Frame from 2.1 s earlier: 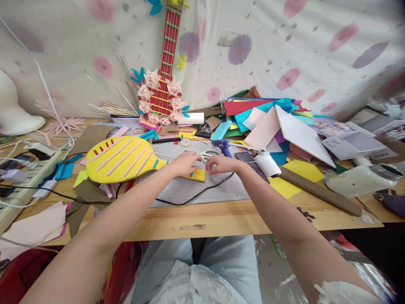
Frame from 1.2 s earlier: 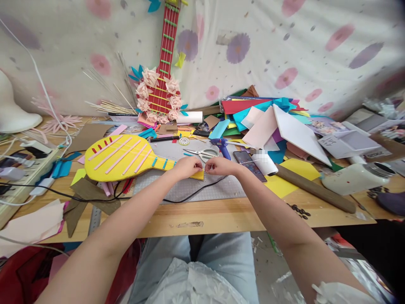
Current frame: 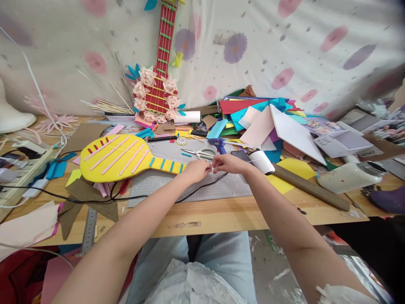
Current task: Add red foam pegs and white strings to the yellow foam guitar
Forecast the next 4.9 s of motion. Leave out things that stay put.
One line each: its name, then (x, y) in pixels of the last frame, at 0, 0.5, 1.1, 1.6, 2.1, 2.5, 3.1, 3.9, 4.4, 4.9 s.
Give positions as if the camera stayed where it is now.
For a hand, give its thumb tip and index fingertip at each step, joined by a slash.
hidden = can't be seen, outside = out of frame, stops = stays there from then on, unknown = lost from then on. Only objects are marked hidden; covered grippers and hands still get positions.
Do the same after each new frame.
white-handled scissors: (202, 154) (198, 154) (226, 147) (247, 184) (237, 176) (224, 160) (198, 147) (201, 149) stops
length of white string: (212, 168) hidden hidden (214, 164) (212, 159) (210, 156) hidden hidden hidden (191, 141)
yellow foam guitar: (121, 158) (121, 158) (121, 158) (121, 158) (121, 158) (121, 158) (121, 158) (124, 160) (123, 159) (113, 156)
left hand: (210, 170)/(210, 171) (206, 170)/(209, 173) (210, 172)/(213, 174) (208, 165)/(208, 168) (209, 165)/(209, 168) (205, 158)/(206, 160) (214, 170)/(213, 172) (200, 176)/(191, 146) (176, 166)/(171, 147) (181, 138)/(177, 134)
right hand: (215, 172)/(214, 169) (206, 158)/(204, 155) (225, 154)/(228, 150) (242, 179)/(251, 198) (231, 170)/(240, 186) (215, 161)/(224, 165) (203, 150)/(203, 143) (213, 156)/(212, 157) (231, 136)/(236, 138) (240, 124)/(238, 128)

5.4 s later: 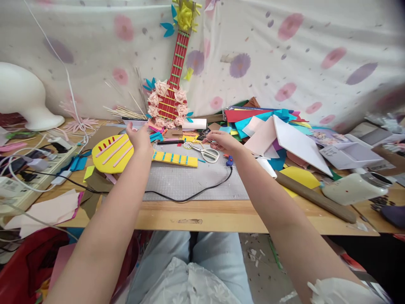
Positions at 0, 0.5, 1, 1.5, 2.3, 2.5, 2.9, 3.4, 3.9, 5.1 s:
length of white string: (194, 145) (191, 147) (188, 144) (188, 164) (194, 164) (194, 165) (191, 169) (194, 162) (179, 159) (185, 166)
left hand: (144, 120)/(144, 119) (195, 139)/(197, 147) (187, 147)/(185, 135) (186, 148)/(187, 149) (189, 153)/(191, 153) (187, 154)/(189, 154) (185, 156)/(187, 156) (189, 155)/(191, 156) (171, 152)/(172, 152) (187, 156)/(186, 157)
right hand: (206, 138)/(209, 139) (192, 145)/(192, 147) (196, 145)/(198, 147) (220, 156)/(220, 156) (225, 161)/(222, 161) (231, 175)/(230, 173) (230, 169)/(228, 171) (216, 148)/(212, 141) (174, 144)/(174, 141) (184, 153)/(186, 149)

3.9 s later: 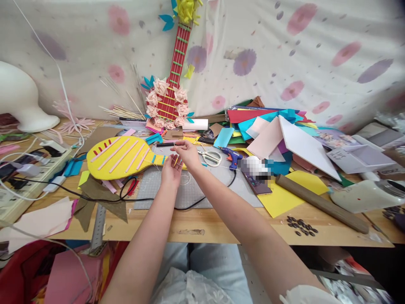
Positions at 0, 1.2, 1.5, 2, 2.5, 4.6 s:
length of white string: (179, 164) (186, 172) (187, 172) (186, 173) (185, 173) (153, 140)
left hand: (171, 156)/(173, 156) (188, 161)/(187, 162) (188, 161)/(187, 162) (187, 161)/(186, 162) (182, 156)/(181, 157) (91, 119)/(90, 119)
right hand: (175, 147)/(175, 144) (185, 157)/(187, 153) (184, 158)/(185, 156) (182, 158)/(183, 161) (181, 159)/(181, 161) (206, 150)/(209, 158)

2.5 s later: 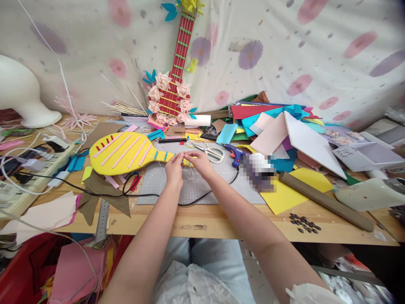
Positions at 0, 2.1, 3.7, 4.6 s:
length of white string: (187, 169) (155, 135) (171, 170) (178, 169)
left hand: (185, 152)/(183, 153) (92, 114)/(92, 114) (122, 123)/(120, 123) (184, 142)/(178, 145)
right hand: (184, 155)/(184, 157) (209, 146)/(212, 154) (210, 155)/(215, 161) (202, 154)/(205, 162)

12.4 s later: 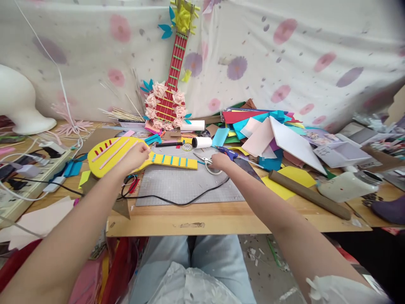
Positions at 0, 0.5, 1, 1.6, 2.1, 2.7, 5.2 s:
spool of white string: (202, 143) (200, 142) (197, 138) (196, 145) (206, 147) (187, 141) (109, 126)
length of white string: hidden (159, 175) (167, 177) (177, 179) stops
left hand: (150, 151)/(148, 153) (197, 179)/(196, 180) (183, 178)/(192, 169) (181, 137)/(177, 139) (191, 153)/(184, 158) (188, 145)/(186, 151) (116, 122)/(101, 118)
right hand: (209, 166)/(213, 163) (204, 148)/(202, 135) (196, 142)/(199, 140) (197, 138)/(193, 143) (203, 139)/(198, 148) (187, 140)/(196, 140) (200, 150)/(200, 152)

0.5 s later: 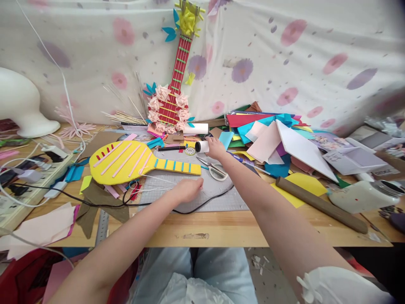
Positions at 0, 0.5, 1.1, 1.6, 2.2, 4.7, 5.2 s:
spool of white string: (203, 147) (200, 142) (199, 151) (210, 154) (191, 146) (111, 129) hidden
length of white string: (161, 182) (169, 184) (180, 187) stops
left hand: (200, 187)/(200, 187) (186, 185)/(195, 176) (184, 142)/(180, 144) (194, 159)/(187, 164) (191, 151)/(189, 156) (118, 126)/(103, 122) unknown
right hand: (207, 152)/(206, 139) (199, 146)/(203, 144) (201, 143)/(196, 148) (207, 145)/(201, 153) (191, 145)/(199, 145) (204, 155)/(203, 157) (203, 155)/(203, 157)

